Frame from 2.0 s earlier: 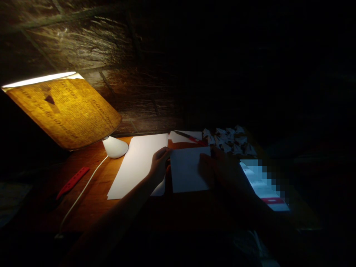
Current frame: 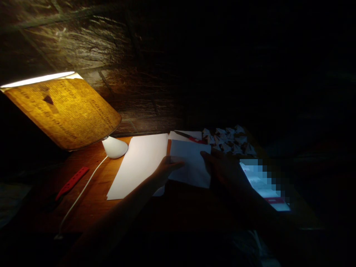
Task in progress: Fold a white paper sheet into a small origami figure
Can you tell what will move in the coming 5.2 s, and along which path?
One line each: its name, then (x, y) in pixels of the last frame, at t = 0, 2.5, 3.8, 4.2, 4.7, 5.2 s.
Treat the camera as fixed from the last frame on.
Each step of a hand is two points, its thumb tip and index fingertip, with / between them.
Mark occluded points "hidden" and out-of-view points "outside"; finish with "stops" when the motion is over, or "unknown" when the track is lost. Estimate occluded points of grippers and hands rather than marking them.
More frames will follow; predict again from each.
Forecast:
white paper sheet: (190, 163) (194, 166) (188, 169) (189, 175) (189, 178) (190, 179)
left hand: (186, 163)/(185, 161) (176, 151)/(172, 152) (178, 156)/(175, 157) (182, 160)/(180, 159) (182, 160)/(180, 161) (183, 161)/(177, 167)

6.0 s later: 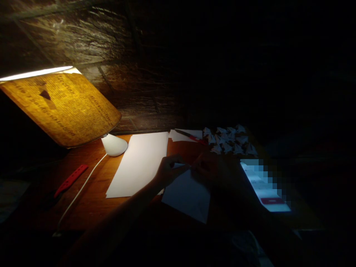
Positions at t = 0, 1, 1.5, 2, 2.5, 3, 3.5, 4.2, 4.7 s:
white paper sheet: (187, 191) (187, 186) (187, 179) (187, 177) (187, 176) (187, 176) (187, 175) (186, 174) (186, 172)
left hand: (189, 166)/(185, 168) (182, 157)/(176, 164) (178, 152)/(174, 161) (178, 152)/(173, 160) (177, 151)/(173, 159) (177, 150)/(173, 159) (174, 148)/(175, 155) (173, 147)/(175, 152) (172, 147)/(173, 152)
right hand: (194, 166)/(193, 169) (195, 161)/(194, 165) (198, 157)/(197, 160) (200, 156)/(198, 159) (201, 155)/(199, 158) (202, 154)/(199, 157) (202, 152)/(201, 158) (201, 151)/(204, 161) (201, 152)/(199, 158)

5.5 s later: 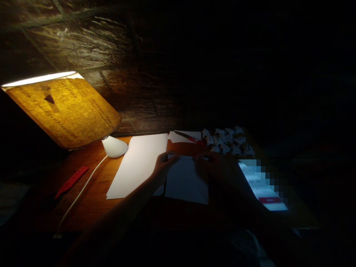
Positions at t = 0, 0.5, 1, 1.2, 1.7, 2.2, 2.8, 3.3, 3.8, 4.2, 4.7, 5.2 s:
white paper sheet: (187, 178) (189, 180) (189, 173) (186, 166) (190, 172) (191, 171) (191, 170) (190, 171) (190, 173) stops
left hand: (181, 157)/(178, 158) (184, 160)/(181, 162) (179, 155)/(176, 157) (175, 151)/(171, 154) (180, 156)/(177, 156) (177, 153)/(173, 145) (175, 151)/(172, 149) (179, 154)/(178, 150) (181, 158)/(179, 150) stops
right hand: (197, 158)/(194, 160) (196, 160)/(194, 162) (195, 157)/(196, 160) (198, 153)/(199, 155) (202, 149)/(202, 149) unknown

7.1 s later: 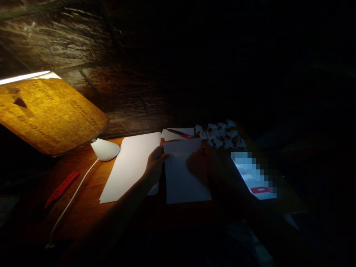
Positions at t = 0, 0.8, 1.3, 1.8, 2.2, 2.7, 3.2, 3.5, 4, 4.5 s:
left hand: (171, 155)/(169, 148) (168, 152)/(166, 148) (173, 156)/(168, 147) (175, 157)/(170, 149) (178, 159)/(173, 150) (177, 159)/(174, 153) stops
right hand: (194, 154)/(198, 151) (198, 150)/(200, 140) (194, 153)/(193, 146) (192, 155)/(192, 146) stops

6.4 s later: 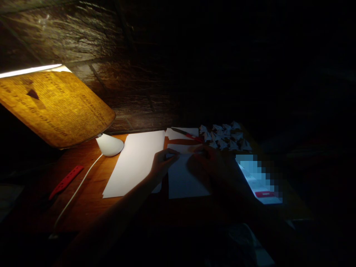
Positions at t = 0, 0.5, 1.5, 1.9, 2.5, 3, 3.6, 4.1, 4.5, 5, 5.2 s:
white paper sheet: (188, 171) (190, 169) (185, 165) (183, 166) (185, 166) (184, 165) (168, 180) (173, 162) (174, 165) (175, 169) (176, 168)
left hand: (180, 157)/(178, 156) (179, 155)/(171, 143) (175, 153)/(169, 141) (174, 154)/(166, 138) (173, 151)/(171, 149) (171, 149)/(168, 148) (173, 154)/(171, 153) unknown
right hand: (195, 154)/(194, 153) (196, 154)/(202, 141) (197, 152)/(195, 149) (197, 150)/(204, 134) (195, 154)/(194, 151) (197, 146)/(199, 155) (185, 169)/(184, 147) (187, 160)/(186, 151) (188, 164)/(185, 150) (195, 150)/(194, 148) (197, 141)/(197, 140)

